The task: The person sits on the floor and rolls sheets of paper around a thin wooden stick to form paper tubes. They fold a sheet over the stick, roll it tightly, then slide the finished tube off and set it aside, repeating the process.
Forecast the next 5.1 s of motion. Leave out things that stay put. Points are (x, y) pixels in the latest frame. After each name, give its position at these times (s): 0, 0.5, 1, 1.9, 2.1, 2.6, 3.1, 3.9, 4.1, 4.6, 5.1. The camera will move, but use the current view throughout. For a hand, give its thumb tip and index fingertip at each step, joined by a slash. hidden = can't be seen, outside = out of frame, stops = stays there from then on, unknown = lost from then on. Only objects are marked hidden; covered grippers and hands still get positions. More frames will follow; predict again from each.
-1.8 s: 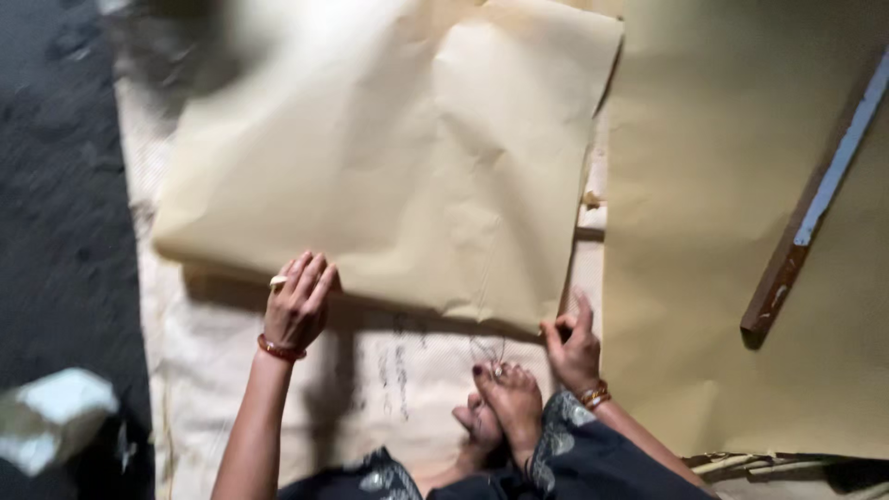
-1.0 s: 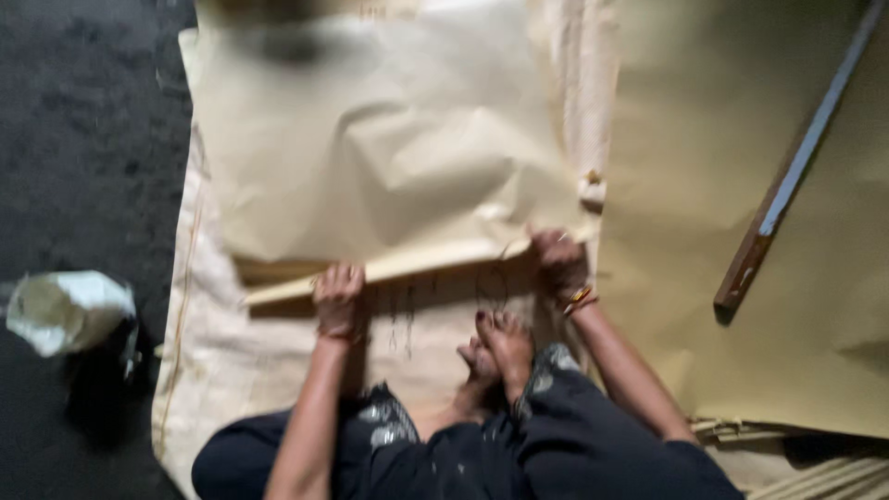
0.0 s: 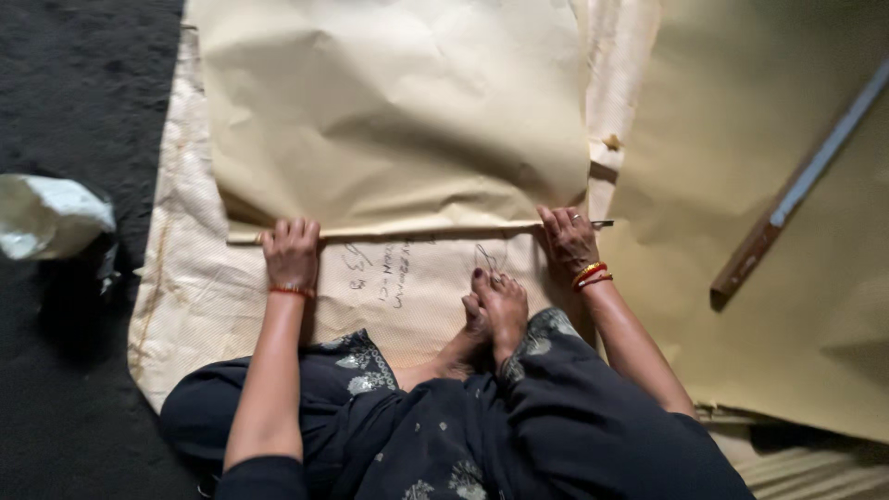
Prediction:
tan paper sheet: (396, 118) (405, 111) (394, 126) (351, 137) (363, 137) (392, 113) (390, 137) (377, 148) (381, 149) (398, 128) (387, 144)
thin rolling stick: (417, 232) (423, 213) (404, 225) (381, 234) (391, 226) (397, 213) (401, 228) (390, 233) (394, 233) (408, 223) (397, 235)
left hand: (314, 229)/(313, 224) (408, 215)/(408, 205) (275, 224)/(269, 226) (244, 243)/(231, 243) (259, 240)/(241, 230) (271, 224)/(251, 215) (302, 237)/(285, 233) (371, 232)/(372, 220) (364, 238)/(352, 230) (390, 227)/(381, 220) (300, 242)/(262, 226)
right hand: (540, 226)/(540, 204) (451, 207)/(438, 196) (542, 219)/(558, 215) (528, 226)/(554, 221) (534, 221)/(552, 219) (541, 209)/(561, 212) (547, 220)/(549, 215) (444, 226)/(449, 221) (475, 226)/(478, 221) (434, 212)/(426, 208) (536, 232)/(541, 216)

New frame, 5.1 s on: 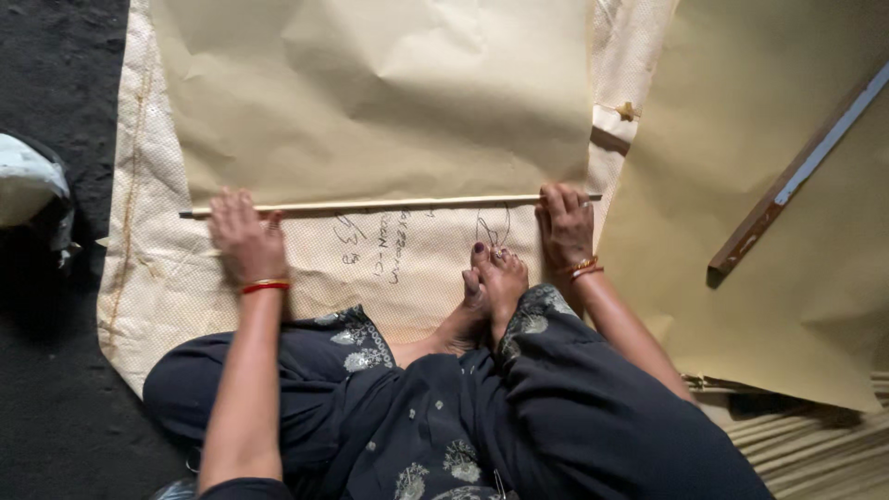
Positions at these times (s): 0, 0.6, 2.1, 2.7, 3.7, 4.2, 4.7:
tan paper sheet: (382, 104) (392, 97) (384, 131) (397, 136) (398, 142) (399, 148) (400, 135)
thin rolling stick: (392, 206) (398, 203) (389, 214) (404, 213) (398, 201) (400, 187) (400, 198)
left hand: (286, 210)/(244, 191) (308, 202)/(284, 195) (350, 217)/(330, 205) (282, 223)/(259, 216) (308, 201)/(248, 189) (300, 161)/(251, 146) (403, 195)/(396, 185)
right hand: (538, 207)/(544, 189) (524, 204)/(538, 192) (474, 212)/(471, 196) (540, 206)/(552, 200) (506, 199)/(562, 177) (503, 165)/(566, 142) (524, 175)/(579, 110)

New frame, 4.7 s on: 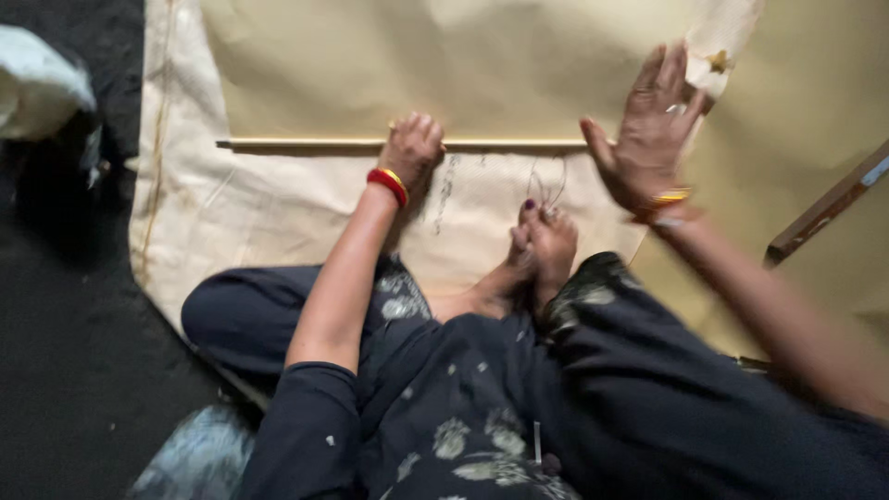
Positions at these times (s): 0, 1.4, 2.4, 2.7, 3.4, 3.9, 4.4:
tan paper sheet: (444, 72) (438, 105) (449, 112) (443, 92) (400, 91) (410, 96) (430, 84)
thin rolling stick: (438, 144) (444, 191) (440, 193) (438, 160) (415, 157) (416, 156) (429, 155)
left hand: (442, 141)/(434, 129) (453, 193)/(437, 176) (452, 202)/(434, 184) (455, 164)/(437, 146) (436, 158)/(420, 146) (439, 157)/(421, 146) (453, 160)/(429, 142)
right hand: (583, 128)/(660, 55) (483, 167)/(521, 135) (484, 148)/(520, 113) (476, 74)/(518, 31) (637, 141)/(707, 138) (635, 140)/(683, 138) (554, 132)/(599, 99)

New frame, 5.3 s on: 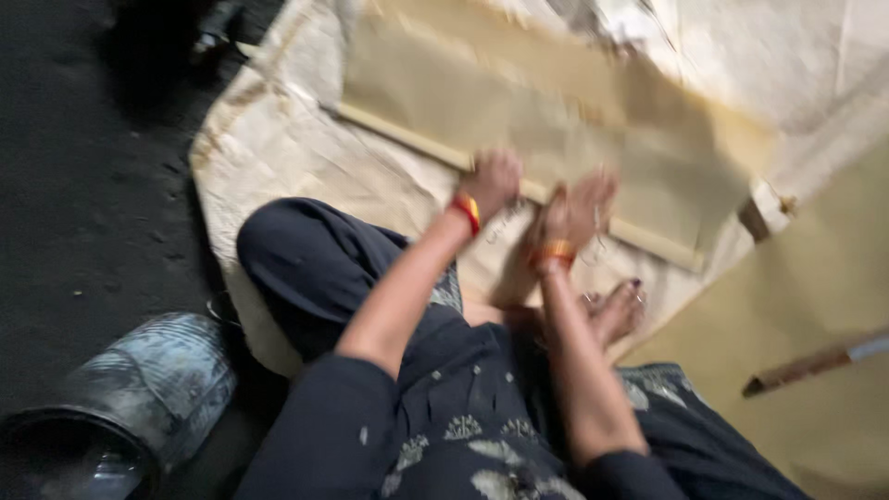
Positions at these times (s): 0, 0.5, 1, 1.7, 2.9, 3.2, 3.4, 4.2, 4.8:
tan paper sheet: (545, 128) (535, 123) (520, 172) (523, 206) (563, 91) (466, 176) (475, 159) (535, 220) (581, 132)
thin rolling stick: (511, 186) (515, 164) (508, 205) (522, 213) (563, 95) (465, 179) (472, 159) (535, 221) (583, 134)
left hand: (516, 183)/(515, 157) (528, 174)/(513, 145) (512, 219)/(510, 191) (510, 197)/(506, 165) (532, 90)/(540, 62) (442, 176)/(435, 163) (447, 155)/(436, 141) (477, 180)/(462, 137) (519, 22)/outside
right hand: (561, 176)/(605, 159) (602, 100)/(651, 80) (550, 181)/(589, 164) (543, 191)/(583, 172) (604, 27)/(664, 1) (626, 215)/(670, 209) (657, 182)/(704, 179) (548, 174)/(590, 159) (517, 75)/(572, 51)

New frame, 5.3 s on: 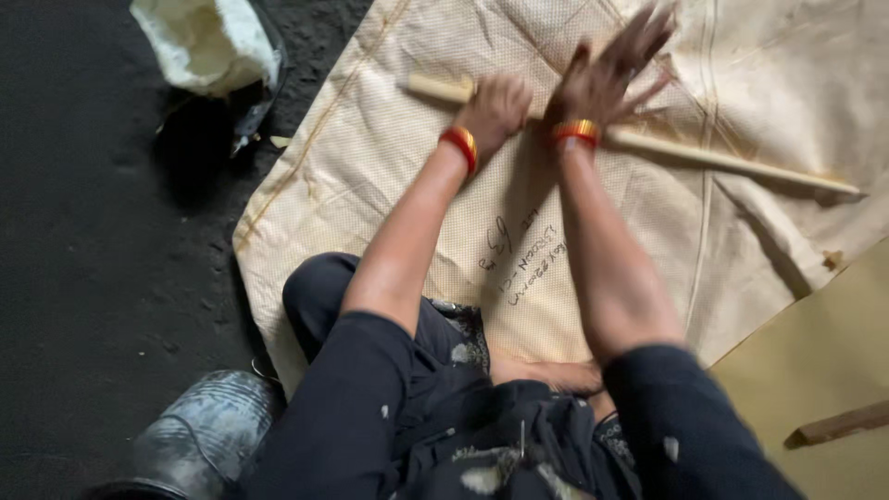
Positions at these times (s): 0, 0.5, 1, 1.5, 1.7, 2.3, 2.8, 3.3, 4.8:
tan paper sheet: (628, 137) (598, 243) (623, 177) (625, 132) (596, 234) (594, 205) (597, 182) (604, 135) (568, 224)
thin rolling stick: (629, 139) (595, 244) (623, 178) (625, 135) (596, 235) (594, 208) (598, 184) (602, 136) (567, 225)
left hand: (521, 108)/(523, 90) (486, 191)/(478, 156) (516, 67)/(497, 12) (502, 106)/(516, 80) (483, 199)/(490, 179) (504, 134)/(476, 88) (495, 90)/(454, 53) (526, 117)/(519, 104) (499, 191)/(514, 191)
right hand: (583, 42)/(647, 16) (531, 191)/(579, 172) (544, 90)/(604, 66) (584, 26)/(628, 11) (533, 140)/(580, 112) (509, 132)/(555, 104) (523, 100)/(569, 64) unknown

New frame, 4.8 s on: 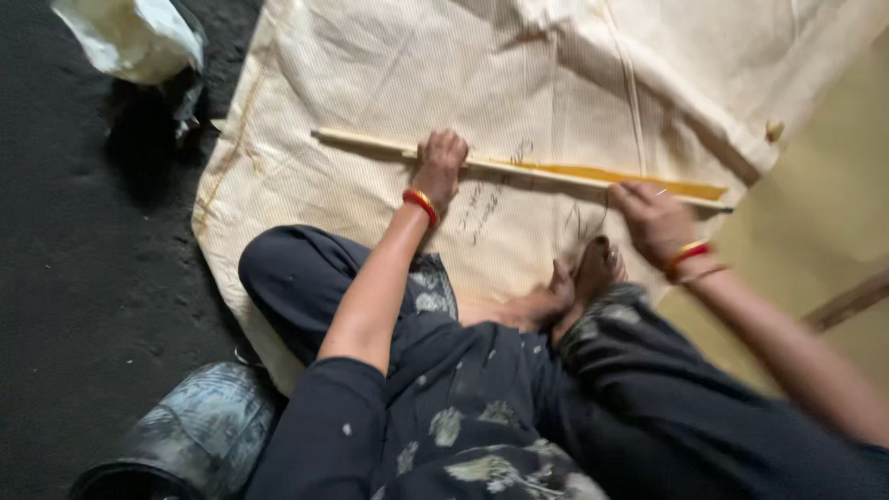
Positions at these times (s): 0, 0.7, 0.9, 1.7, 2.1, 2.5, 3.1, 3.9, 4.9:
tan paper sheet: (521, 169) (516, 169) (517, 161) (526, 166) (524, 153) (528, 150) (539, 144) (535, 142) (511, 153)
thin rolling stick: (521, 171) (516, 173) (514, 166) (523, 171) (523, 156) (528, 154) (537, 150) (533, 149) (515, 156)
left hand: (453, 156)/(466, 151) (453, 182)/(459, 158) (462, 175)/(469, 151) (490, 173)/(480, 146) (517, 172)/(508, 150) (527, 173)/(519, 153) (531, 169)/(522, 148) (522, 169)/(511, 143) (504, 162)/(494, 134)
right hand: (627, 203)/(614, 186) (601, 194)/(601, 195) (624, 191)/(629, 175) (670, 117)/(630, 106) (244, 37)/(169, 1) (233, 33)/(196, 4) (426, 93)/(391, 111) (413, 86)/(379, 110) (456, 120)/(418, 123)

